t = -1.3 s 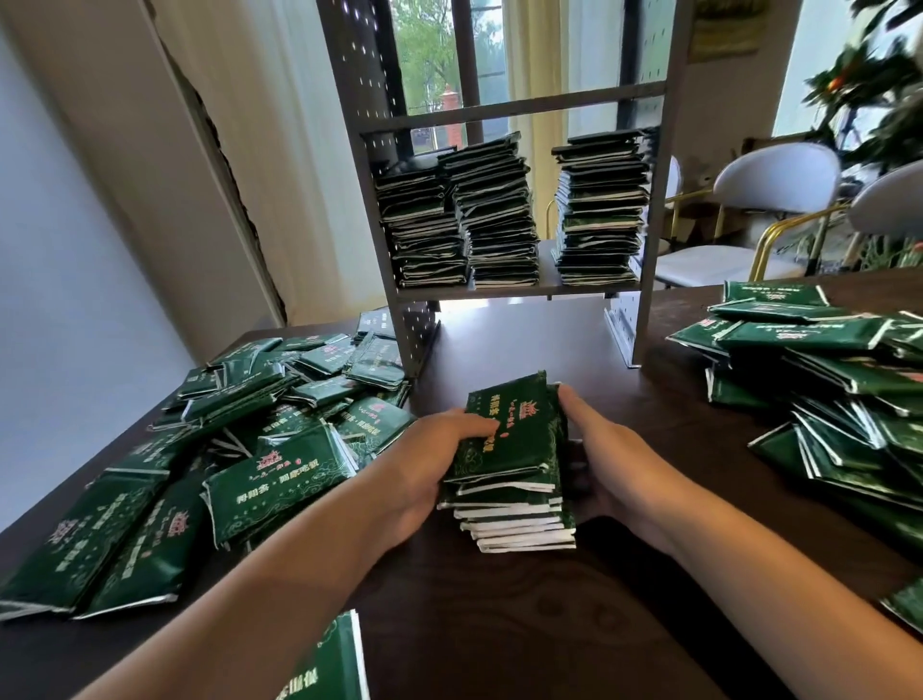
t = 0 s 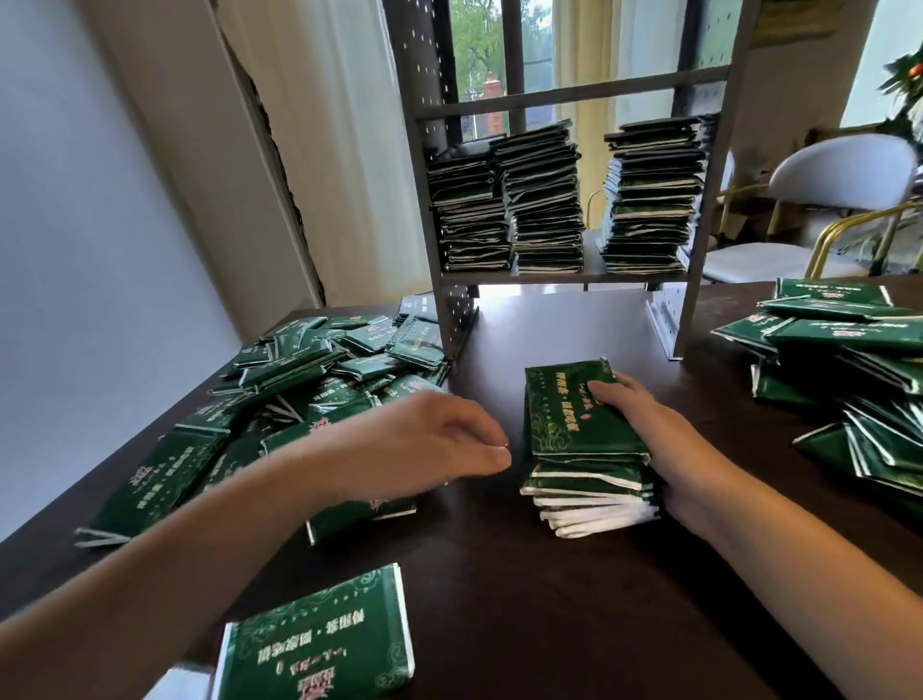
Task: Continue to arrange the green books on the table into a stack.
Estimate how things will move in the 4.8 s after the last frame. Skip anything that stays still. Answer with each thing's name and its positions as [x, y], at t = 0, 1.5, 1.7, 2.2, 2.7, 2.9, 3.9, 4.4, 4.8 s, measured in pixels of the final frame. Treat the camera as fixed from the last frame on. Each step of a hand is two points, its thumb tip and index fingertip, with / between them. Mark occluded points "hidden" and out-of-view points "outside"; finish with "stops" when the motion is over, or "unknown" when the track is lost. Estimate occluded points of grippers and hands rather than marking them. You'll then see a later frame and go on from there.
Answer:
stack of green books: [587, 455] [582, 457] [575, 446] [586, 455] [563, 460] [560, 460] [554, 463] stops
green book: [314, 642] [525, 398] [535, 403] [575, 415] [562, 419] [554, 421] [552, 423] [553, 432] [557, 439]
green book: [317, 432] [317, 432] [317, 432] [317, 432] [317, 432] [317, 432] [478, 320] [525, 392] [521, 399]
left hand: [515, 456]/[516, 455] [503, 352]/[512, 358] [538, 388]/[544, 371] [566, 411]/[578, 389] [543, 393]/[563, 401] [499, 400]/[504, 379] [482, 373]/[482, 283] [466, 414]/[547, 371] [455, 381]/[467, 350]
right hand: [582, 385]/[577, 381] [583, 380]/[574, 378] [584, 373]/[576, 374] [612, 352]/[600, 361] [562, 400]/[598, 350] [560, 400]/[590, 350] [554, 403]/[580, 358] [593, 377]/[561, 402] [581, 379]/[581, 356]

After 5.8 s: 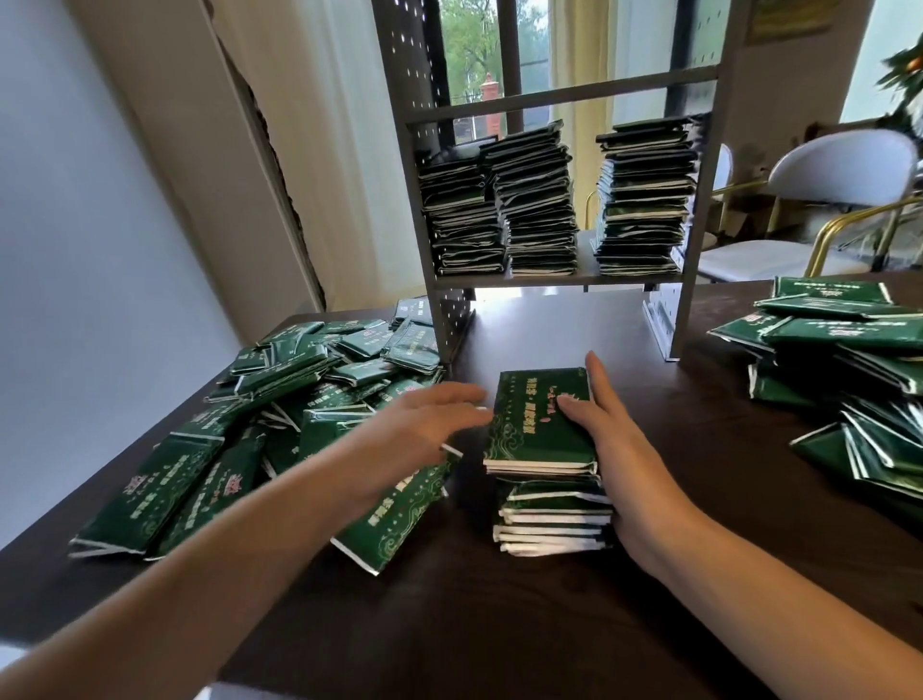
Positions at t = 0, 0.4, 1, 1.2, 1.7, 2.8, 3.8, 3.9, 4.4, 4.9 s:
stack of green books: [548, 465] [543, 471] [544, 472] [542, 473] [539, 476] [538, 472] [535, 479] stops
green book: [389, 509] [393, 496] [412, 369] [428, 362] [443, 283] [535, 411] [526, 420] stops
left hand: [498, 415]/[498, 389] [415, 506]/[381, 444] [395, 353]/[405, 348] [443, 387]/[434, 340] [445, 339]/[438, 299] [504, 357]/[508, 363] [502, 378]/[509, 389] [502, 379]/[510, 392] [534, 375]/[503, 370] [518, 408]/[518, 427]
right hand: [555, 397]/[584, 344] [551, 401]/[561, 363] [547, 400]/[556, 368] [547, 399]/[552, 371] [543, 404]/[545, 375] [572, 380]/[541, 379] [554, 402]/[529, 388] [554, 402]/[529, 390] [555, 403]/[531, 390] [550, 398]/[532, 382]

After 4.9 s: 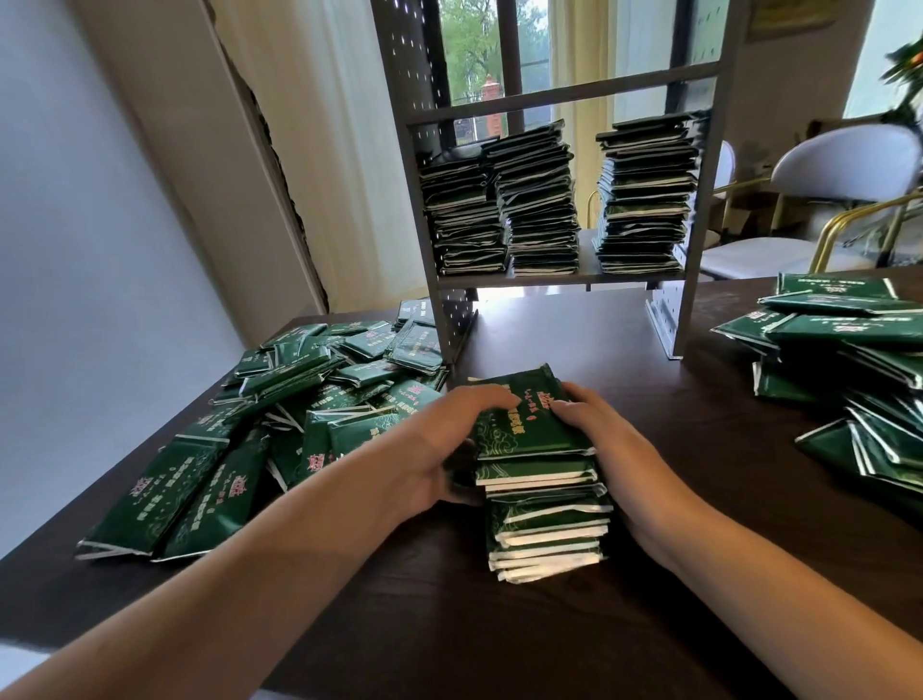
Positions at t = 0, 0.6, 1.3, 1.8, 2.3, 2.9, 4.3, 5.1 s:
stack of green books: [539, 479] [558, 469] [534, 469] [533, 453] [569, 463] [567, 465] [539, 473] [488, 486]
green book: [531, 416] [547, 411] [540, 494] [538, 463] [550, 413] [554, 416] hidden hidden
green book: [397, 478] [397, 478] [397, 478] [397, 478] [397, 478] [403, 486] [513, 407] [384, 451]
green book: [368, 434] [368, 434] [368, 434] [368, 434] [368, 434] [368, 434] [368, 434] [317, 461]
left hand: [521, 407]/[521, 426] [557, 410]/[549, 425] [546, 523]/[513, 399] [543, 510]/[520, 410] [539, 417]/[553, 439] [436, 505]/[419, 431] [471, 372]/[484, 398] [374, 472]/[326, 392]
right hand: [552, 397]/[534, 381] [566, 399]/[554, 365] [535, 474]/[549, 337] [554, 467]/[571, 330] [571, 403]/[556, 388] [569, 398]/[534, 377] [538, 406]/[531, 369] [472, 436]/[475, 381]

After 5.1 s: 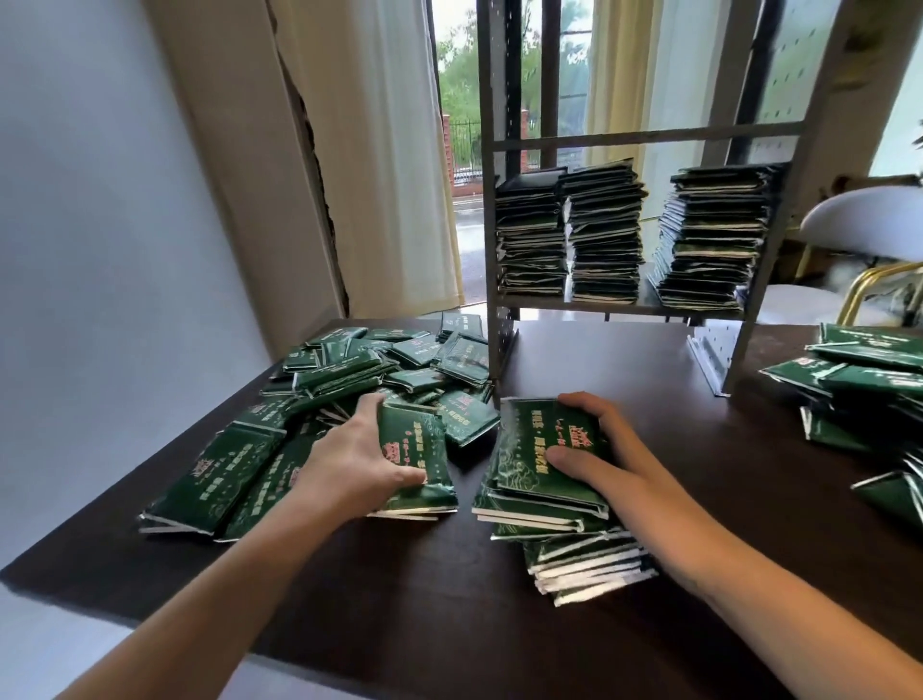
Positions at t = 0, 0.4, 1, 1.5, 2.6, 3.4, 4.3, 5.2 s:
green book: [552, 453] [547, 447] [567, 440] [568, 448] hidden hidden hidden hidden
green book: [411, 459] [449, 387] [487, 340] [527, 355] [590, 436] [594, 444] [610, 448] hidden
green book: hidden [409, 471] [409, 471] [409, 471] [409, 471] [409, 467] [458, 387] [534, 424]
left hand: [434, 476]/[390, 394] [431, 393]/[430, 384] [464, 362]/[465, 344] [472, 331]/[464, 320] [536, 453]/[539, 437] [426, 460]/[384, 449] [446, 310]/[455, 286] [544, 355]/[540, 337]
right hand: [549, 450]/[553, 398] [562, 455]/[554, 399] [568, 453]/[562, 393] [560, 448]/[557, 396] [589, 423]/[586, 393] [572, 445]/[567, 401] [575, 446]/[565, 402] [560, 436]/[552, 408]

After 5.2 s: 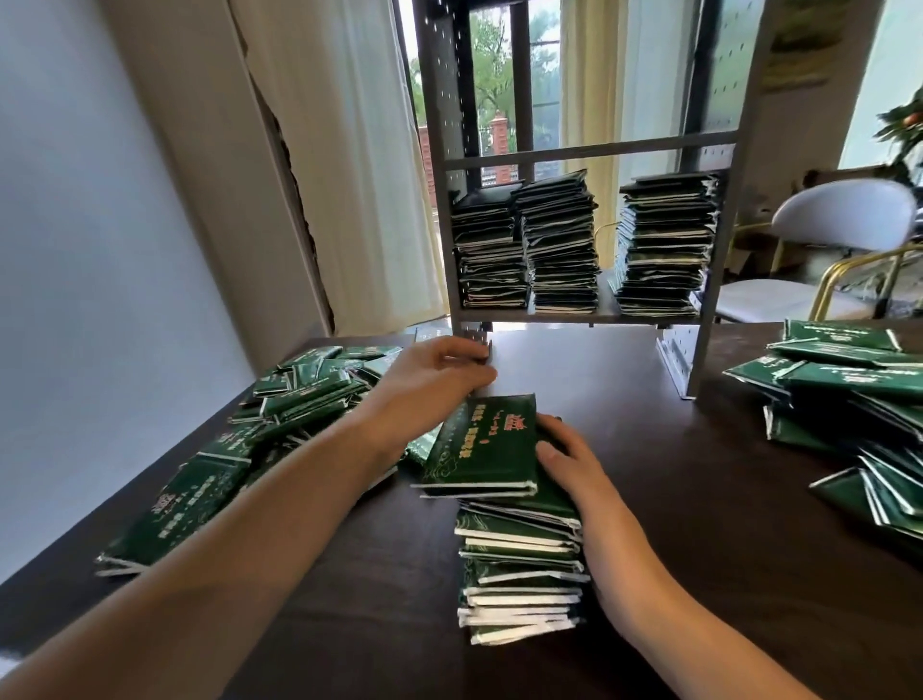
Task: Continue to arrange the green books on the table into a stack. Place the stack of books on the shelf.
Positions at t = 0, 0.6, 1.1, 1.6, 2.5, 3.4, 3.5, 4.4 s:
stack of green books: [516, 531] [523, 526] [521, 522] [518, 521] [517, 523] [500, 533] [489, 532] [509, 355]
green book: [483, 445] [519, 457] [516, 455] [514, 455] hidden hidden hidden hidden
green book: [426, 436] [426, 436] [438, 437] [444, 440] [487, 448] [495, 452] [487, 455] [502, 275]
left hand: [496, 373]/[494, 354] [527, 455]/[513, 420] [436, 456]/[432, 411] [433, 438]/[431, 441] [482, 453]/[495, 427] [472, 444]/[485, 497] [478, 437]/[514, 487] [498, 267]/[529, 315]
right hand: [505, 457]/[504, 427] [531, 458]/[546, 384] [537, 464]/[526, 412] [536, 465]/[526, 411] [547, 435]/[522, 404] [520, 446]/[495, 477] [513, 457]/[481, 490] [535, 262]/[481, 315]

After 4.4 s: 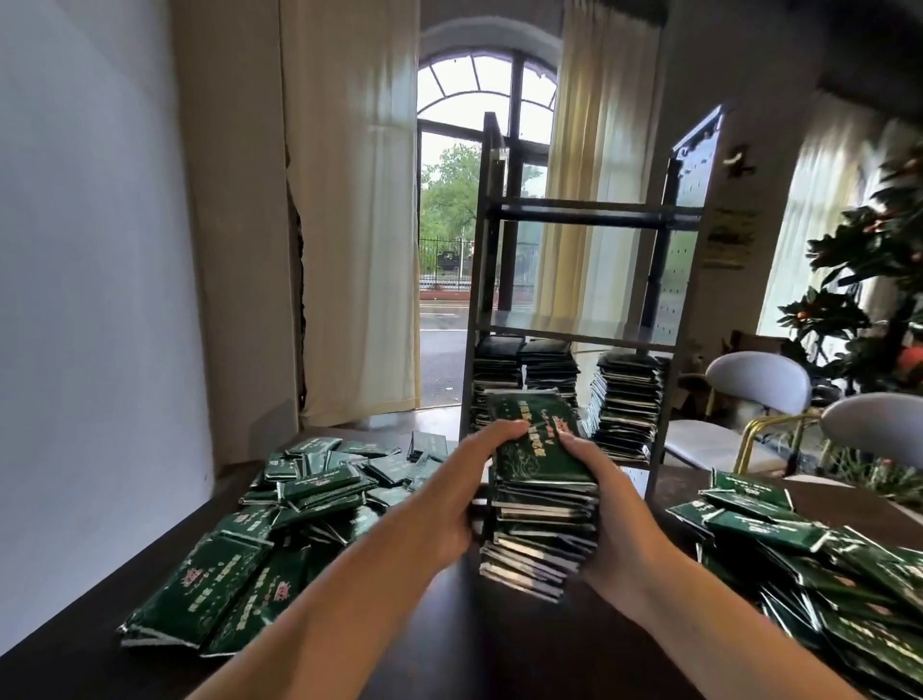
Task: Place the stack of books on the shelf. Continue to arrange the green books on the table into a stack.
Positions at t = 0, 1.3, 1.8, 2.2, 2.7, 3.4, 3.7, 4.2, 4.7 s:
stack of green books: [539, 494] [541, 279] [537, 288] [532, 290] [516, 288] stops
green book: [350, 569] [350, 569] [350, 569] [350, 569] [350, 569] [350, 569] [350, 569] [357, 570] [521, 625]
green book: [263, 602] [263, 602] [263, 602] [263, 602] [263, 602] [263, 602] [263, 602] [246, 607] [419, 632]
left hand: [535, 433]/[544, 461] [535, 224]/[549, 247] [501, 227]/[523, 257] [482, 248]/[479, 233] [487, 306]/[481, 274] [455, 301]/[466, 300] [415, 381]/[424, 377] [339, 602]/[333, 553] [506, 647]/[502, 597]
right hand: [559, 437]/[519, 461] [545, 234]/[529, 261] [545, 249]/[534, 273] [539, 249]/[528, 274] [516, 238]/[517, 266] [549, 249]/[550, 260] [499, 346]/[490, 348] [411, 596]/[404, 591] [546, 628]/[531, 596]

